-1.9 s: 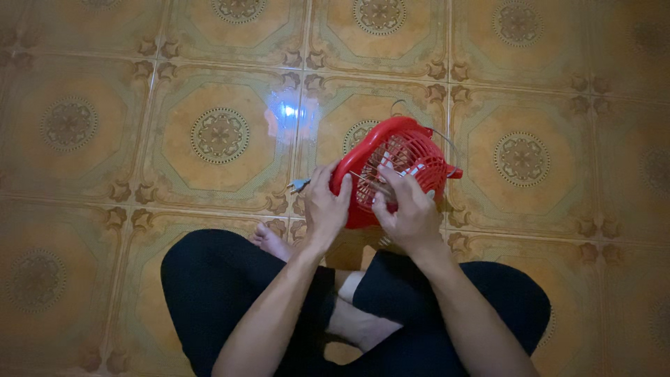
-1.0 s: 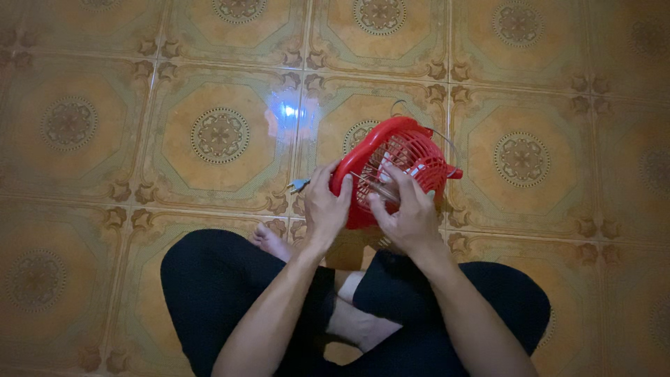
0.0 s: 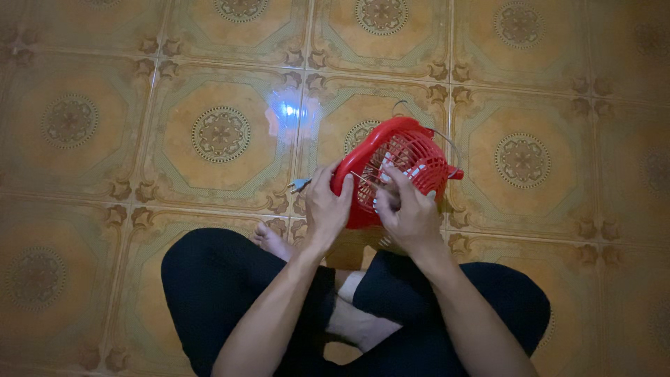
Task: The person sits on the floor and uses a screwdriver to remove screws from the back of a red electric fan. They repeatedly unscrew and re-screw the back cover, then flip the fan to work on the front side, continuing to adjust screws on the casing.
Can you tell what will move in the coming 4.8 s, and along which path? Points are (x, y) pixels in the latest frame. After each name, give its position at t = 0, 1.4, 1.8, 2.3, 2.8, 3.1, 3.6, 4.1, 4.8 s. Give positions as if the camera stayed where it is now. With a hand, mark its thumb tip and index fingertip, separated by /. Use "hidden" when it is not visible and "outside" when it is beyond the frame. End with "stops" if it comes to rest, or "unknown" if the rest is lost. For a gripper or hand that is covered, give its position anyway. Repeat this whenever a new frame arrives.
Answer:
right hand: (378, 191)/(388, 163) (374, 199)/(379, 171) (377, 194)/(381, 169) (378, 197)/(383, 166) (381, 196)/(389, 168) (381, 193)/(387, 167) (373, 193)/(386, 166) (381, 186)/(387, 162) (374, 190)/(374, 176)

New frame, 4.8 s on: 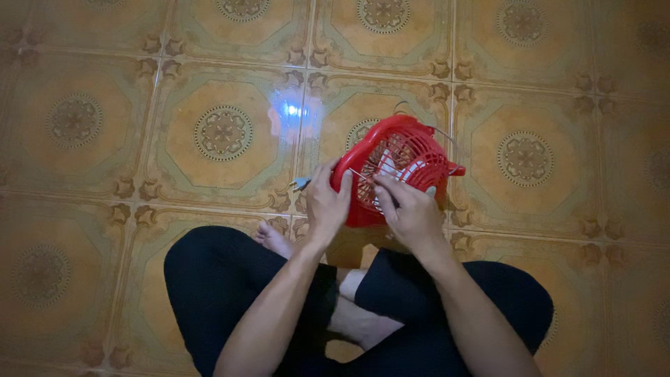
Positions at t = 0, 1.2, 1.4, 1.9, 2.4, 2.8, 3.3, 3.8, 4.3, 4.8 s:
red electric fan: (396, 169) (381, 160) (408, 161) (408, 161) (408, 161) (408, 161) (405, 176) (390, 167) (373, 160) (369, 151)
small screwdriver: (374, 184) (464, 154) (495, 169) (489, 191) (488, 190) (490, 195) (493, 202) stops
left hand: (348, 172)/(339, 160) (346, 154)/(329, 128) (454, 199)/(454, 176) (474, 213)/(479, 197) (475, 214)/(477, 195) (416, 189)/(417, 185) (354, 181)/(345, 176) (348, 182)/(336, 173) (336, 188)/(321, 173) (341, 190)/(323, 167)
right hand: (378, 189)/(378, 176) (460, 168)/(461, 152) (483, 178)/(491, 168) (483, 195)/(490, 191) (483, 194)/(493, 191) (476, 168)/(484, 162) (365, 183)/(363, 168) (354, 192)/(352, 174) (336, 193)/(339, 169) (345, 200)/(349, 175)

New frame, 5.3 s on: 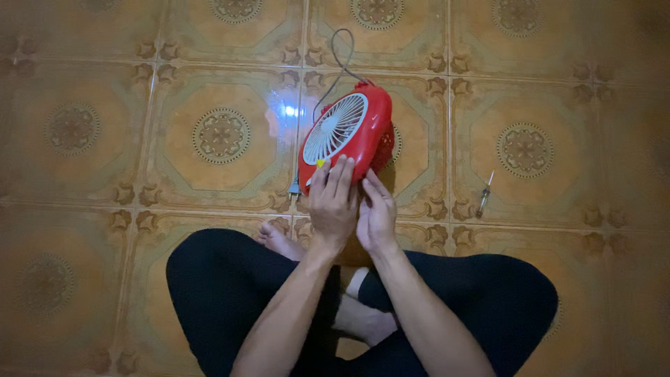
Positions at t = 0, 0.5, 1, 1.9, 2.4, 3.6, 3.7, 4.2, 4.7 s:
red electric fan: (347, 136) (350, 133) (357, 128) (369, 114) (386, 115) (386, 115) (386, 115) (371, 137) (365, 161)
small screwdriver: (485, 196) (485, 196) (485, 196) (485, 196) (485, 196) (497, 187) (491, 185) (451, 171) (404, 172)
left hand: (355, 182)/(348, 158) (357, 181)/(352, 157) (371, 188)/(375, 160) (390, 176)/(397, 152) (506, 181)/(504, 172) (485, 187)/(485, 172) (458, 183)/(457, 168) (385, 164)/(392, 136) (357, 181)/(350, 143)
right hand: (367, 182)/(363, 166) (370, 176)/(366, 166) (390, 174)/(390, 171) (399, 164)/(397, 161) (506, 178)/(500, 171) (480, 188)/(500, 180) (477, 191)/(495, 177) (453, 185)/(449, 176) (404, 178)/(403, 169)

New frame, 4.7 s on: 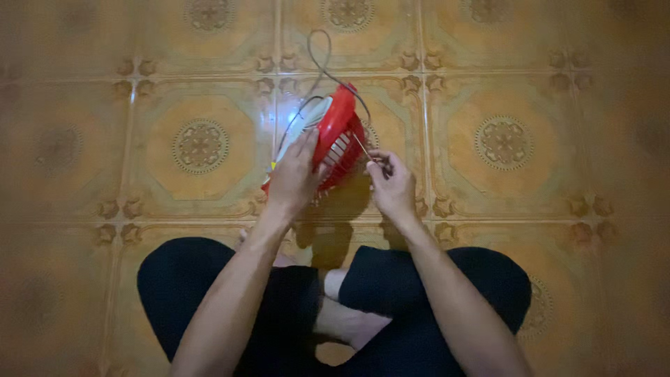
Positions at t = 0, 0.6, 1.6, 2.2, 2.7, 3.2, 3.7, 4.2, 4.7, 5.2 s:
red electric fan: (319, 143) (334, 164) (328, 167) (337, 164) (337, 164) (332, 162) (340, 164) (335, 161) stops
small screwdriver: (372, 158) (367, 178) (356, 179) (360, 182) (355, 182) (350, 184) (369, 184) (363, 181) (367, 181) (370, 179)
left hand: (323, 168)/(313, 130) (314, 179)/(304, 148) (310, 162)/(314, 141) (328, 172)/(324, 143) (329, 174)/(324, 144) (336, 178)/(340, 161) (333, 176)/(338, 163) (329, 170)/(321, 146) (329, 175)/(332, 161) (331, 171)/(327, 148)
right hand: (371, 164)/(370, 155) (366, 181)/(369, 171) (361, 182)/(357, 173) (363, 185)/(360, 179) (357, 190)/(358, 182) (354, 199)/(350, 182) (388, 181)/(378, 205) (369, 191)/(376, 187) (391, 179)/(377, 198) (381, 189)/(387, 189)

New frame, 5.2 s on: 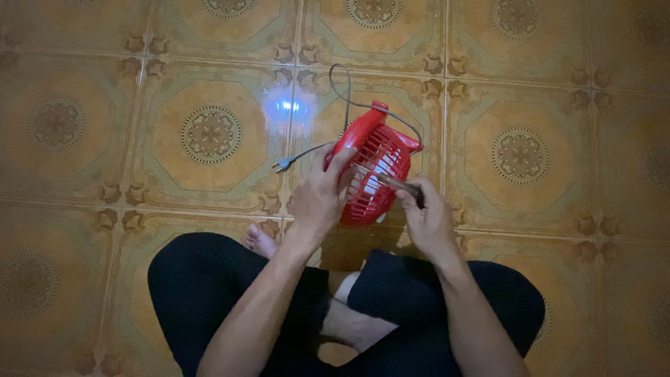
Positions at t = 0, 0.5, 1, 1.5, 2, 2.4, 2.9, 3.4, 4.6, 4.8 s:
left hand: (353, 171)/(352, 147) (354, 174)/(357, 161) (353, 167)/(338, 141) (355, 170)/(340, 145) (358, 171)/(347, 150) (359, 173)/(346, 149) (359, 171)/(346, 148) (361, 174)/(348, 152) (360, 172)/(344, 148) (358, 172)/(343, 146)
right hand: (400, 192)/(405, 193) (413, 186)/(407, 191) (400, 196)/(406, 192) (411, 183)/(399, 185) (413, 181)/(411, 167) (397, 192)/(402, 177) (410, 189)/(410, 162) (407, 184)/(421, 156) (399, 196)/(408, 166) (403, 188)/(413, 163)

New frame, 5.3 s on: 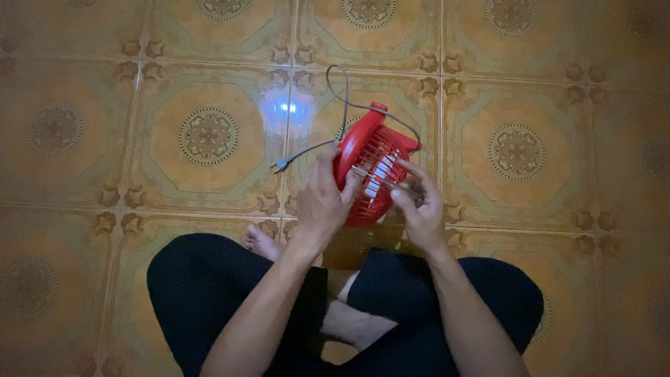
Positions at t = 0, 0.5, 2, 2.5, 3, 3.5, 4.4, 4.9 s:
red electric fan: (370, 167) (368, 167) (378, 169) (376, 166) (342, 166) (339, 165) stops
small screwdriver: (388, 185) (385, 186) (383, 203) (392, 192) (385, 202) (390, 188) stops
left hand: (352, 172)/(336, 146) (351, 172)/(334, 146) (363, 181)/(343, 146) (367, 188)/(350, 145) (367, 194)/(361, 154) (370, 195)/(367, 157) stops
right hand: (394, 192)/(401, 165) (394, 183)/(388, 170) (378, 213)/(370, 177) (388, 195)/(373, 173) (381, 183)/(373, 175) (380, 181)/(376, 183) stops

